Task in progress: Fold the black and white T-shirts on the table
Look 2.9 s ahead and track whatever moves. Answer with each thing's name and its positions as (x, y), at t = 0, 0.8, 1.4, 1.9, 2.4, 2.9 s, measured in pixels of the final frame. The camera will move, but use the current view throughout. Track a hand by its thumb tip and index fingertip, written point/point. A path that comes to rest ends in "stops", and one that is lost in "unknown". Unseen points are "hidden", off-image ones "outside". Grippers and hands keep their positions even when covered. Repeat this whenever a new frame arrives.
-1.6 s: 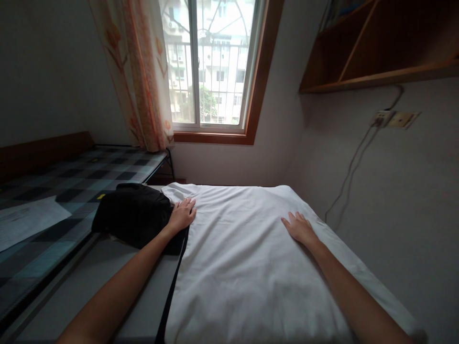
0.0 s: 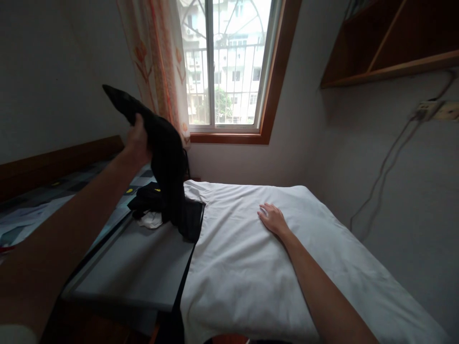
black Nike T-shirt: (165, 158) (230, 208) (247, 191) (261, 204) (250, 204) (237, 208)
left hand: (143, 111)/(157, 117) (191, 229)/(198, 207) (204, 187)/(213, 176) (238, 203)/(235, 196) (224, 189)/(225, 188) (205, 200)/(205, 195)
right hand: (259, 212)/(259, 206) (262, 206)/(270, 202) (299, 196)/(299, 194) (239, 218)/(233, 213) (274, 202)/(276, 192) (275, 202)/(277, 207)

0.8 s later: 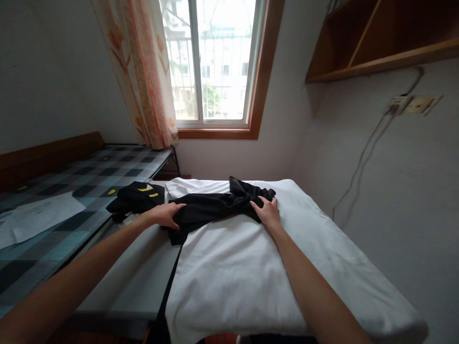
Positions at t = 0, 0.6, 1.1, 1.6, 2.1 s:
black Nike T-shirt: (219, 205) (235, 187) (249, 199) (239, 200) (226, 205)
left hand: (178, 229)/(186, 205) (191, 185)/(199, 173) (226, 200)/(223, 192) (211, 186)/(213, 185) (193, 198)/(192, 193)
right hand: (251, 201)/(259, 197) (286, 189)/(287, 188) (227, 215)/(222, 210) (262, 197)/(264, 186) (263, 197)/(266, 201)

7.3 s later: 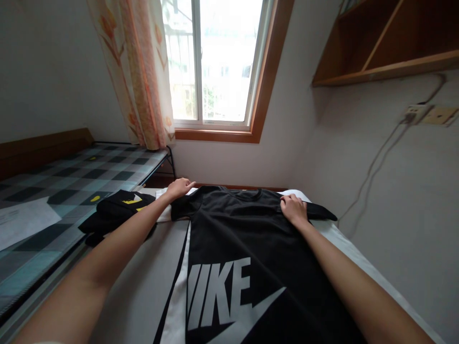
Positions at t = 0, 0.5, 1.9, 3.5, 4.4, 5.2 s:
black Nike T-shirt: (255, 268) (254, 266) (255, 254) (265, 260) (270, 286) (257, 272)
left hand: (196, 184)/(191, 188) (203, 188)/(210, 187) unknown
right hand: (282, 200)/(281, 200) (286, 192)/(285, 194) (305, 199)/(309, 194) (322, 252)/(332, 258) unknown

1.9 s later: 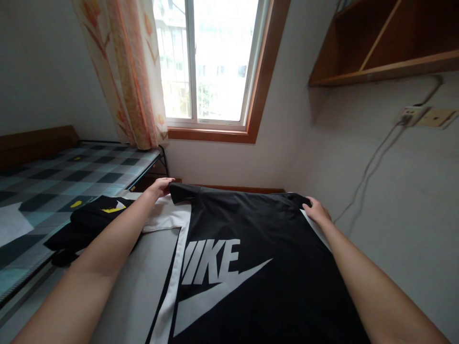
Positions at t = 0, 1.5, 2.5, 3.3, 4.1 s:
black Nike T-shirt: (251, 260) (262, 271) (269, 308) (255, 288) (253, 284)
right hand: (303, 203)/(306, 197) (323, 262)/(333, 268) unknown

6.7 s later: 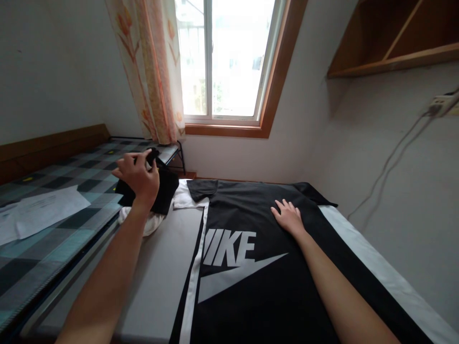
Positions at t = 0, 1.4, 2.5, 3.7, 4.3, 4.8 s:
black T-shirt with yellow and white print: (152, 185) hidden (229, 211) (245, 208) stops
left hand: (156, 163)/(152, 155) (195, 197)/(197, 196) (226, 206)/(224, 202) (194, 190)/(187, 184) (218, 207)/(220, 209) (247, 223)/(248, 220)

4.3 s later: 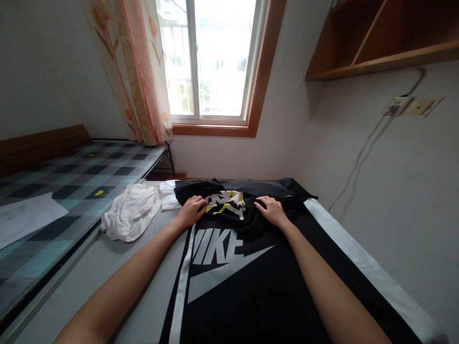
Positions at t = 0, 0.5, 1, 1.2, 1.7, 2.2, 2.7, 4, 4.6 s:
black T-shirt with yellow and white print: (233, 205) (233, 204) (240, 202) (238, 203) (233, 201) (234, 202) (233, 201) (239, 220) (234, 226)
left hand: (207, 206)/(209, 208) (235, 220)/(236, 216) (243, 213)/(250, 213) (223, 188)/(229, 186) (172, 173)/(173, 169) (198, 190)/(198, 185) (184, 177)/(189, 178) (185, 218)/(191, 215) (172, 255)/(177, 242)
right hand: (255, 203)/(254, 201) (257, 201)/(256, 200) (267, 197)/(269, 205) (260, 197)/(261, 205) (269, 191)/(269, 204) (273, 194)/(273, 195) (280, 186)/(274, 189) (281, 216)/(273, 208) (280, 210)/(282, 214)

